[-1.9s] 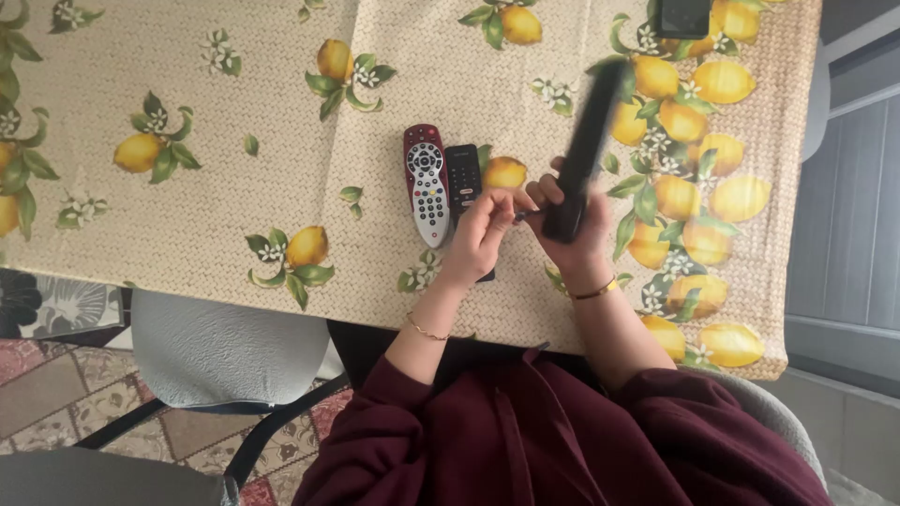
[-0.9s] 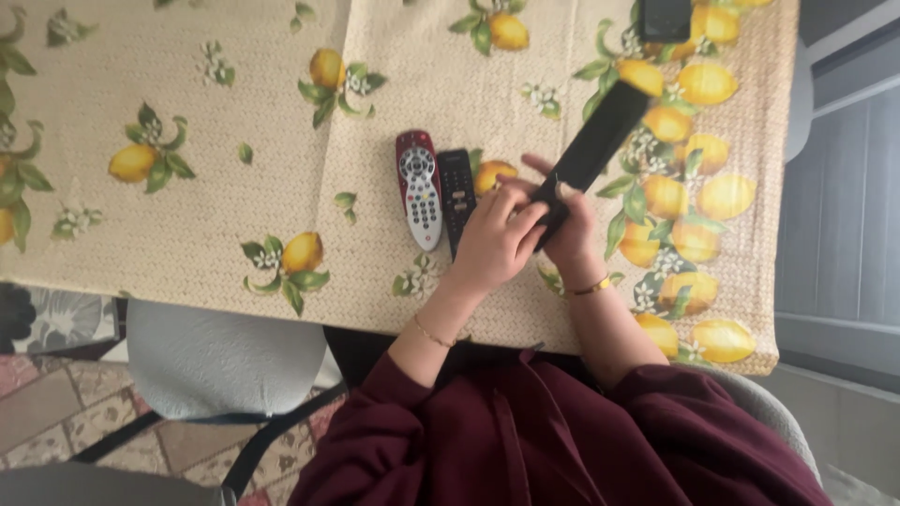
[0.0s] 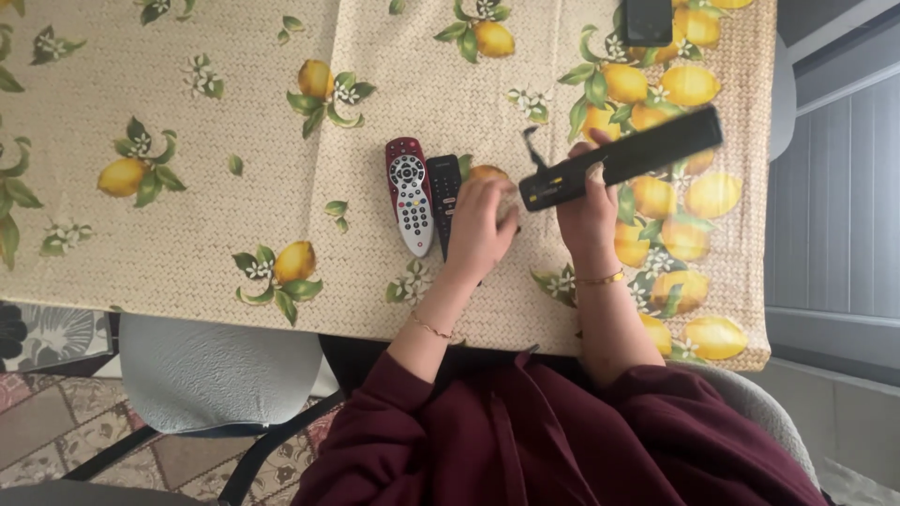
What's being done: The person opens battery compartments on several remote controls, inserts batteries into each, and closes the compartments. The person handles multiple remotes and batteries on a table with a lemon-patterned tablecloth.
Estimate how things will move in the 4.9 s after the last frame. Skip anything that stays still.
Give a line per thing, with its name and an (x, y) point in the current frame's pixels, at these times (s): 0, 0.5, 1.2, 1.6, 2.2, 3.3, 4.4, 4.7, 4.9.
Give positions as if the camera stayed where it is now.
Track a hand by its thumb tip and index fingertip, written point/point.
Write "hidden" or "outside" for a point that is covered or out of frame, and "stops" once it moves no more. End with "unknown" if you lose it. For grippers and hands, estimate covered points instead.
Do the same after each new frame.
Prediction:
long black remote with dangling tape: (620, 157) (546, 168) (517, 197) (530, 170) (535, 208) (540, 212) (545, 222) stops
small black rectangular battery cover: (512, 225) (465, 254) stops
small yellow-tipped battery: (551, 184) hidden hidden hidden hidden (451, 196) (476, 202) hidden hidden
left hand: (519, 208)/(517, 190) (486, 165)/(474, 140) (435, 174)/(408, 141) (429, 170)/(411, 147) (504, 163)/(506, 131) (452, 207)/(440, 185) (416, 198)/(383, 163) stops
right hand: (594, 165)/(593, 136) (605, 190)/(580, 168) (545, 232)/(527, 185) (556, 213)/(548, 164) (525, 226)/(518, 186) (556, 237)/(572, 181) (509, 254)/(513, 247) (488, 234)/(472, 209) (500, 231)/(490, 221)

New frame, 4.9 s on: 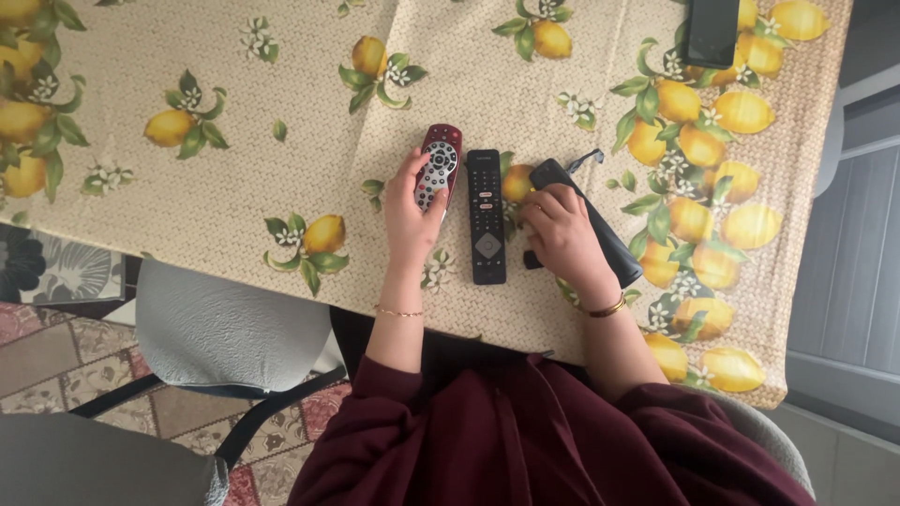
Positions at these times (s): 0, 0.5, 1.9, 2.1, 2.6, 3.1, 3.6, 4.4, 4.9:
slim black remote: (487, 216) (495, 188) (517, 236) (525, 242) (531, 237) (531, 242) (522, 243) (495, 242) (484, 171)
red and silver remote with black back: (436, 177) (416, 168) stops
left hand: (445, 191)/(427, 154) (428, 176)/(417, 152) (515, 213)/(531, 176) (535, 248)/(537, 176) (553, 262)/(547, 194) (550, 247)/(553, 202) (536, 239)/(544, 198) (501, 196)/(530, 189) (452, 176)/(525, 169)
right hand: (530, 231)/(523, 221) (514, 249)/(515, 206) (550, 222)/(566, 197) (535, 232)/(563, 180) (552, 221)/(574, 190) (540, 215)/(567, 200) (537, 224)/(577, 198) (544, 229)/(532, 194) (490, 251)/(523, 205)

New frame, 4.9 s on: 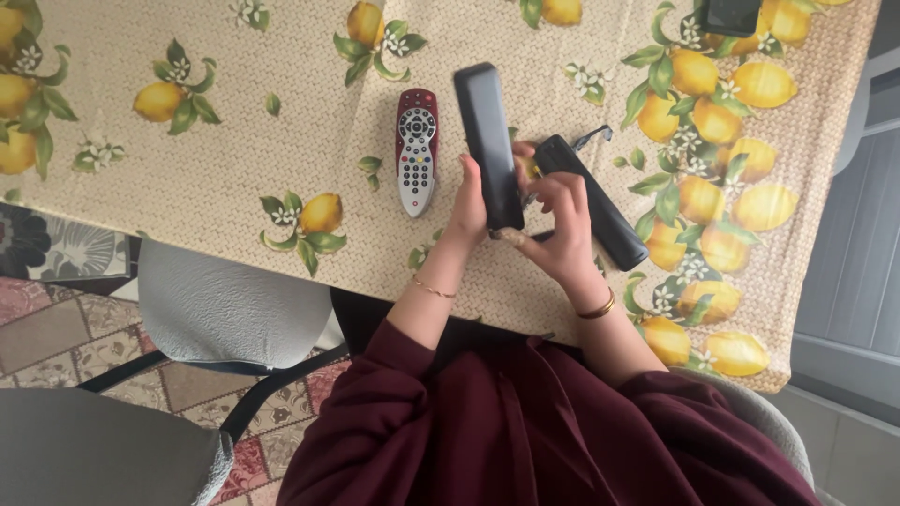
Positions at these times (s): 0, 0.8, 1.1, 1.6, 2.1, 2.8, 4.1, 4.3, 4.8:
slim black remote: (489, 149) (493, 150) (498, 155) (500, 157) (502, 161) (492, 172) (458, 142) stops
red and silver remote with black back: (416, 152) (416, 152) (416, 152) (416, 152) (416, 152) (452, 154) (500, 183) (506, 191) (547, 199)
left hand: (456, 154)/(532, 147) (469, 158)/(524, 159) (483, 174)/(537, 169) (494, 183)/(542, 175) (520, 179)/(519, 161) (433, 151)/(472, 135) (491, 175)/(486, 128) (495, 178)/(494, 132) (544, 214)/(538, 145)
right hand: (495, 233)/(530, 185) (490, 231)/(515, 195) (499, 219)/(529, 193) (500, 226)/(534, 198) (494, 229)/(526, 177) (499, 213)/(511, 178) (494, 263)/(496, 218) (504, 248)/(501, 225) (529, 231)/(587, 164)

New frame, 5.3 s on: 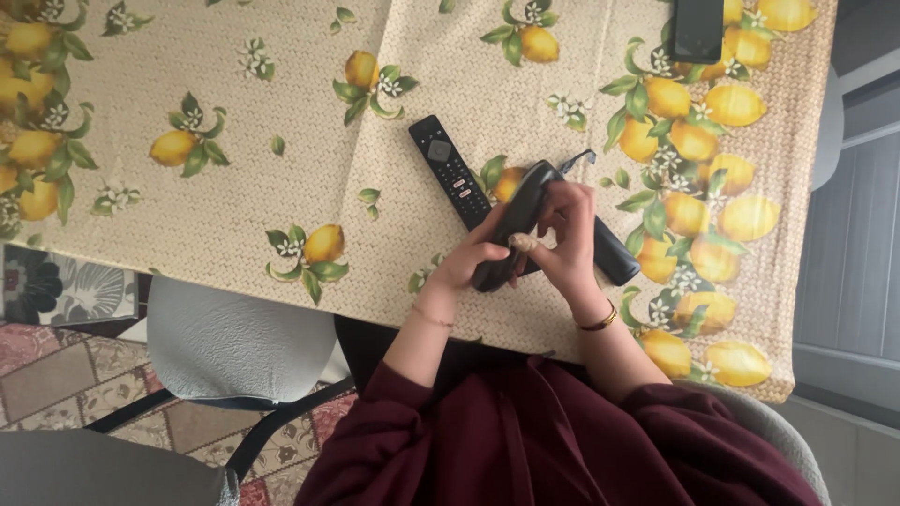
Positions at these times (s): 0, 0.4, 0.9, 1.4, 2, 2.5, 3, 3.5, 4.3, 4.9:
red and silver remote with black back: (515, 225) (485, 255) (484, 242) (473, 234) (472, 237) (481, 213) (474, 219) (483, 227) (499, 201) (508, 192)
pair of silver, black and yellow batteries: hidden hidden hidden (476, 220) hidden hidden hidden hidden (465, 192) (438, 210)
left hand: (512, 254)/(518, 200) (484, 226)/(517, 212) (473, 209)/(506, 198) (457, 210)/(485, 188) (495, 232)/(466, 187) (452, 189)/(481, 176) (423, 188)/(464, 164) (440, 189)/(474, 170) (490, 175)/(477, 164) (487, 178)/(486, 164)
right hand: (510, 238)/(550, 199) (484, 248)/(514, 218) (497, 233)/(533, 220) (514, 232)/(517, 224) (518, 231)/(511, 220) (488, 281)/(498, 188) (495, 266)/(499, 202) (496, 263)/(507, 212) (507, 236)/(506, 197) (499, 233)/(532, 180)

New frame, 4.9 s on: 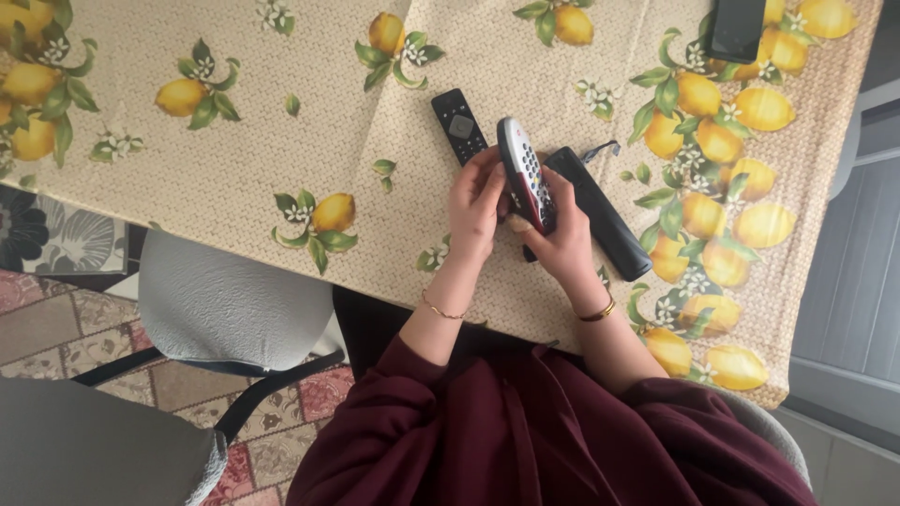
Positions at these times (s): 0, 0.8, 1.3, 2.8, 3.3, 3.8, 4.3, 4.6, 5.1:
slim black remote: (465, 142) (465, 142) (465, 142) (465, 142) (478, 159) (505, 164) (493, 157) (497, 156) (511, 155)
red and silver remote with black back: (526, 177) (483, 236) (463, 217) stops
pair of silver, black and yellow batteries: (451, 192) (415, 212) (429, 172) (439, 147) (435, 139) stops
left hand: (501, 164)/(500, 149) (394, 168)/(410, 188) (422, 137)/(421, 127) (423, 134)/(410, 125) (503, 112)/(445, 84) (480, 122)/(492, 79) (475, 178)/(478, 128) (482, 187)/(481, 128) (517, 214)/(527, 157)
right hand: (509, 220)/(546, 168) (497, 252)/(499, 221) (514, 223)/(509, 216) (517, 218)/(511, 215) (518, 215)/(512, 216) (509, 240)/(538, 180) (529, 220)/(528, 194) (498, 248)/(533, 195) (509, 228)/(543, 194)

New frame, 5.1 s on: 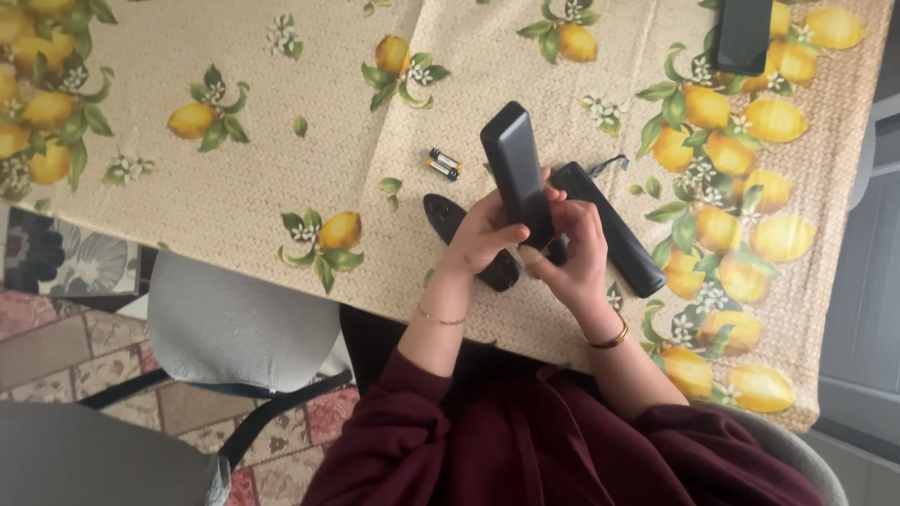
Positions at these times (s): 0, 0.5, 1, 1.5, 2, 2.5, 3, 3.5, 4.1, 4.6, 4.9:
slim black remote: (519, 179) (535, 135) (542, 138) (527, 134) (518, 122) (527, 127) (541, 133) (554, 148) (530, 123) (526, 113) (529, 114)
left hand: (527, 232)/(537, 174) (542, 198)/(549, 153) (564, 195)/(559, 140) (551, 201)/(548, 144) (537, 196)/(534, 133) (548, 196)/(541, 142) (541, 142)/(538, 146) (561, 151)/(548, 167) (520, 113)/(556, 140) (507, 115)/(553, 120) (506, 118)/(554, 125)
right hand: (520, 247)/(554, 212) (544, 211)/(570, 180) (542, 202)/(565, 165) (519, 208)/(555, 179) (522, 204)/(558, 166) (525, 205)/(551, 175) (531, 201)/(526, 191) (534, 203)/(528, 205) (538, 198)/(556, 187) (514, 213)/(538, 160) (516, 214)/(536, 163)

